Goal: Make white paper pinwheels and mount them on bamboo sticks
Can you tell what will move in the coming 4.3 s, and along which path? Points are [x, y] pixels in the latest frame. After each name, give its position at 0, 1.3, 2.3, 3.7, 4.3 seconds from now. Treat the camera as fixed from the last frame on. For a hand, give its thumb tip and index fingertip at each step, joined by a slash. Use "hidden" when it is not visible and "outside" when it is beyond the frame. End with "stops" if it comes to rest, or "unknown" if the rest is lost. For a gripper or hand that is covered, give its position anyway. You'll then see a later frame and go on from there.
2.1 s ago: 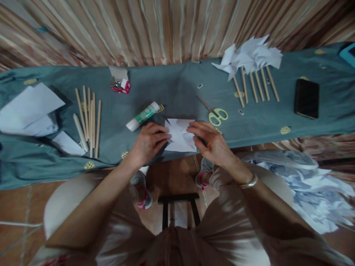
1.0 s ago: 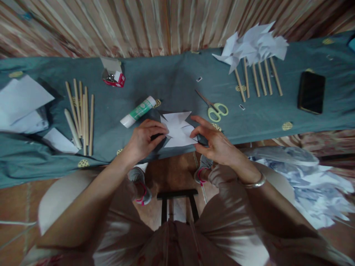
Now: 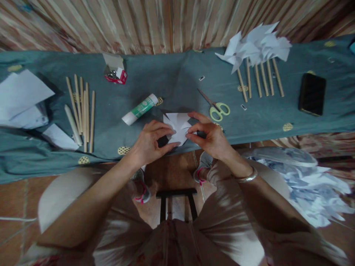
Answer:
left hand: [178, 143]/[176, 135] [181, 146]/[184, 141] stops

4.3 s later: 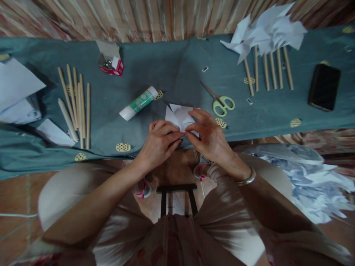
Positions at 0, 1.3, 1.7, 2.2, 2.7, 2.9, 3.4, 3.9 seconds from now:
left hand: [182, 139]/[186, 137] [181, 138]/[186, 136] [182, 138]/[185, 137] [163, 124]/[173, 125] [172, 128]/[177, 128] [176, 133]/[179, 131] [178, 128]/[180, 126] [178, 125]/[175, 128]
right hand: [187, 132]/[186, 134] [188, 129]/[180, 129] [186, 131]/[174, 129] [186, 134]/[174, 128] [200, 127]/[187, 118] [197, 130]/[188, 126] [190, 131]/[185, 128] [188, 129]/[184, 128]

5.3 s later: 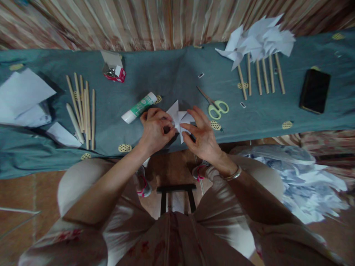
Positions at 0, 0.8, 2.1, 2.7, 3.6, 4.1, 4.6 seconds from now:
white paper pinwheel: [178, 121] [176, 121] [175, 120] [187, 127] [189, 129] [184, 128] [184, 127]
left hand: [174, 128]/[172, 132] [175, 128]/[173, 132] [160, 118]/[170, 117] [181, 134]/[185, 133] [179, 137]/[181, 136] [177, 135]/[180, 134] [176, 133]/[179, 131]
right hand: [183, 133]/[178, 129] [182, 132]/[175, 128] [185, 132]/[178, 122] [193, 122]/[189, 122] [204, 122]/[199, 117] [197, 121]/[190, 116] [196, 125]/[191, 126]

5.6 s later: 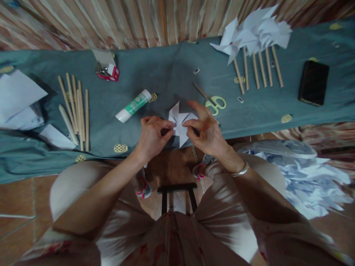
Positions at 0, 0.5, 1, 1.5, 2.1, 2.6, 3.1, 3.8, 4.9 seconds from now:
white paper pinwheel: [180, 125] [179, 123] [178, 123] [176, 124] [174, 126] [173, 124] [171, 123] [120, 77] [135, 90]
left hand: [173, 130]/[175, 127] [172, 130]/[175, 128] [173, 130]/[176, 127] [160, 126]/[162, 125] [164, 154]/[168, 151] [169, 157]/[167, 148] [161, 127]/[167, 132] [128, 82]/[126, 84] [133, 89]/[134, 92]
right hand: [189, 128]/[182, 129] [186, 130]/[176, 129] [185, 133]/[176, 130] [184, 135]/[174, 131] [185, 145]/[176, 130] [184, 135]/[175, 131] [178, 134]/[170, 131] [137, 111]/[123, 84] [151, 96]/[165, 74]

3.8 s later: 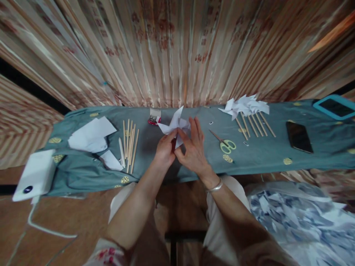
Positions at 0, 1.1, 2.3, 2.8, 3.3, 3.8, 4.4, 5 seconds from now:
white paper pinwheel: [176, 126] [181, 133] [185, 133] [186, 134] [185, 133] [184, 132] [190, 136] [191, 136]
left hand: [180, 129]/[178, 130] [184, 133]/[180, 134] [188, 133]/[183, 137] [189, 134]/[184, 137] [187, 133]/[183, 135] [187, 133]/[183, 134] [193, 136]/[189, 136] [194, 142]/[191, 139]
right hand: [180, 146]/[176, 130] [192, 138]/[197, 125] [188, 137]/[187, 144] [187, 137]/[188, 144] [187, 138]/[186, 143] [192, 138]/[193, 133] [196, 149]/[193, 144] [198, 145]/[195, 143]

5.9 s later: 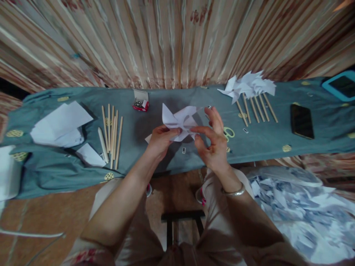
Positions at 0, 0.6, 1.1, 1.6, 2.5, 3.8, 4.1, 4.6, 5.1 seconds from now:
white paper pinwheel: [180, 123] [184, 126] [184, 127] [184, 127] [184, 127] [188, 129] [189, 128] [191, 131] [188, 132]
left hand: [184, 131]/[181, 127] [188, 134]/[186, 131] [188, 135]/[187, 131] [188, 136]/[188, 132] [188, 134]/[187, 131] [190, 136]/[188, 133] [190, 135]/[185, 128] [184, 136]/[184, 134] [188, 136]/[185, 136]
right hand: [194, 135]/[189, 133] [190, 135]/[187, 134] [190, 134]/[187, 132] [190, 134]/[188, 136] [190, 134]/[187, 133] [188, 134]/[195, 123] stops

